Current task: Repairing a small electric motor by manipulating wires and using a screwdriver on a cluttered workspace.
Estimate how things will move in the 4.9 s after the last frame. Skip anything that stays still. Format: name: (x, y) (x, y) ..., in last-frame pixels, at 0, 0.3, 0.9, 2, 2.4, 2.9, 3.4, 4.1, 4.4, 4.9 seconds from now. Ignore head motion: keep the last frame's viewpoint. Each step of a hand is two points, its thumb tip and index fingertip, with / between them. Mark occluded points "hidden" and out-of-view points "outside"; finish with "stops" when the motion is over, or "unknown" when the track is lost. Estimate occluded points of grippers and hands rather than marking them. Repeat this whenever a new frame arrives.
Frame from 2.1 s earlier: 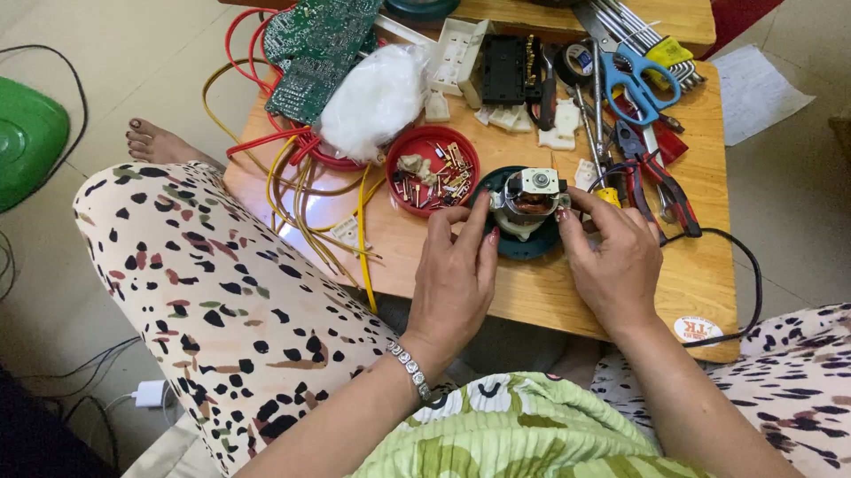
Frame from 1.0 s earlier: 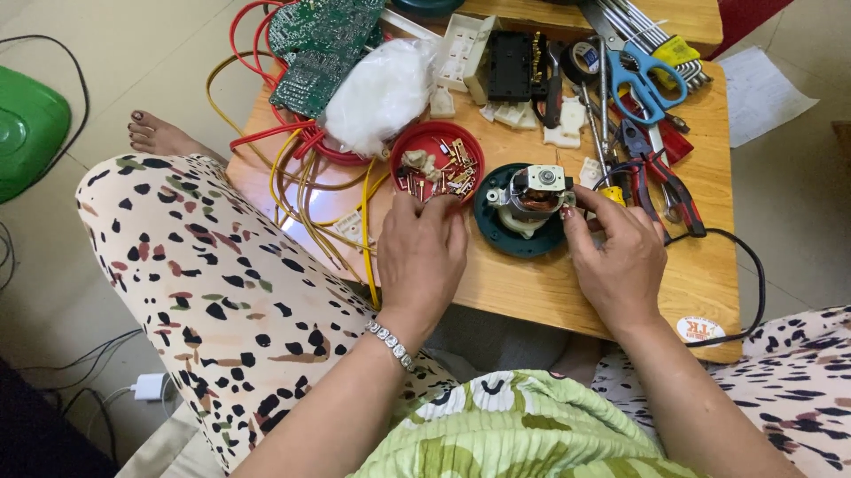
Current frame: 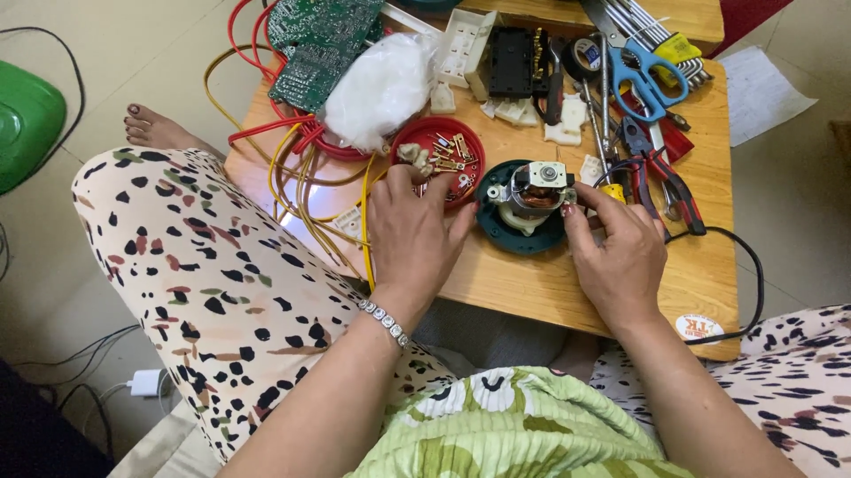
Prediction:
left hand: (471, 208)/(451, 183) (458, 195)/(445, 189) (462, 199)/(464, 182) (469, 200)/(449, 185) (468, 202)/(451, 196) (465, 211)/(446, 193) (458, 212)/(440, 198) (451, 212)/(436, 196) stops

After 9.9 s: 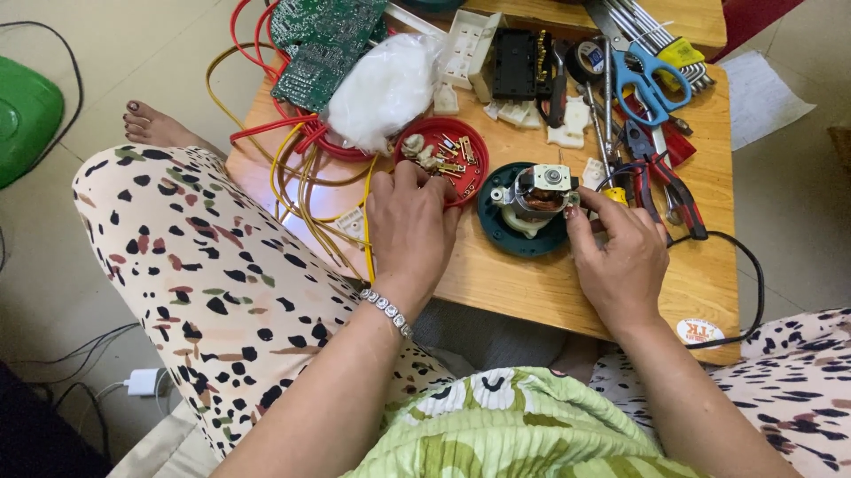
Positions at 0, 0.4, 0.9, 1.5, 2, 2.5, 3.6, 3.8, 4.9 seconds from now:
small metal nut: hidden hidden (454, 200) (530, 235) (537, 234) (538, 232) (575, 198) stops
left hand: (455, 211)/(447, 203) (444, 214)/(439, 206) (454, 209)/(452, 202) (527, 245)/(521, 230) (530, 243)/(524, 232) (527, 235)/(519, 224) (482, 205)/(476, 189) (483, 210)/(478, 190) (504, 230)/(483, 188)
right hand: (575, 210)/(579, 194) (576, 211)/(580, 193) (573, 213)/(579, 194) (594, 219)/(592, 210) (555, 239)/(546, 235) (551, 238)/(547, 232) (590, 201)/(588, 198) (590, 201)/(589, 198) (583, 202)/(588, 193)

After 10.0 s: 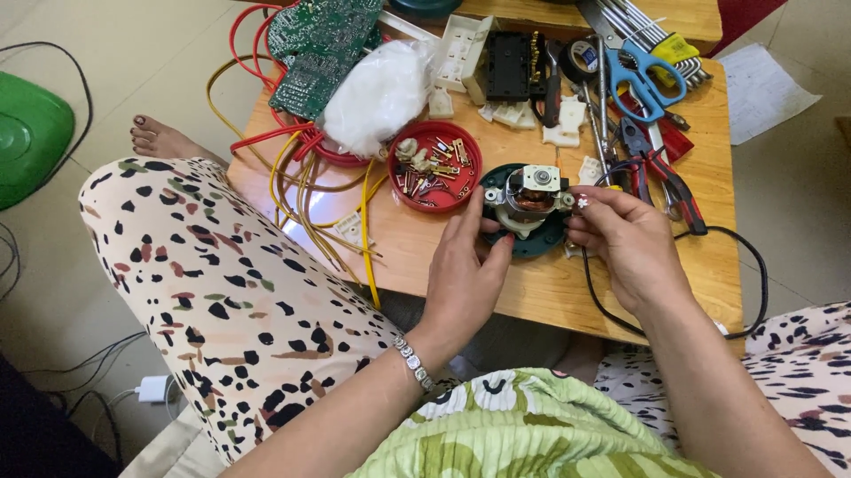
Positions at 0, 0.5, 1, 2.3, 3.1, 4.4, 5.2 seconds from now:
left hand: (505, 246)/(477, 190) (506, 246)/(476, 189) (506, 246)/(475, 189) (507, 246)/(476, 190) (506, 247)/(475, 191) (436, 194)/(429, 169) (431, 182)/(426, 160)
right hand: (581, 204)/(576, 188) (580, 202)/(575, 190) (582, 197)/(576, 190) (575, 198)/(577, 193) (583, 196)/(578, 197) (596, 185)/(576, 195) (595, 185)/(578, 195)

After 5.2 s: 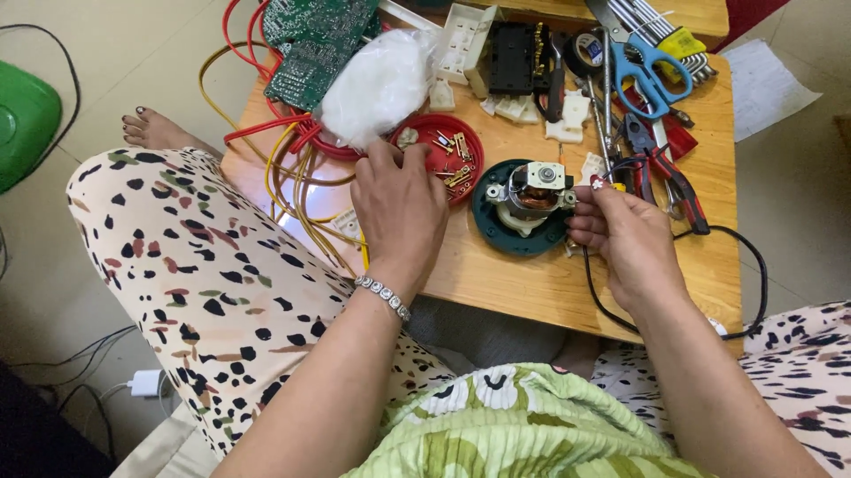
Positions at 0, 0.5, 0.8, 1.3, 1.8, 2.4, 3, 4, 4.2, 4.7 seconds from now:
left hand: (430, 180)/(426, 157) (444, 172)/(432, 170) (449, 176)/(437, 175) (428, 167)/(422, 162) (438, 176)/(427, 173) (468, 192)/(467, 169) (433, 179)/(434, 172) (426, 190)/(433, 189) (427, 185)/(428, 181) (440, 170)/(447, 163)
right hand: (596, 184)/(578, 193) (591, 190)/(573, 201) (594, 187)/(574, 201) (593, 188)/(574, 197) (591, 185)/(572, 195) (592, 186)/(574, 194) (589, 187)/(573, 192) (588, 191)/(571, 198) (587, 192)/(572, 199) (608, 199)/(601, 188)

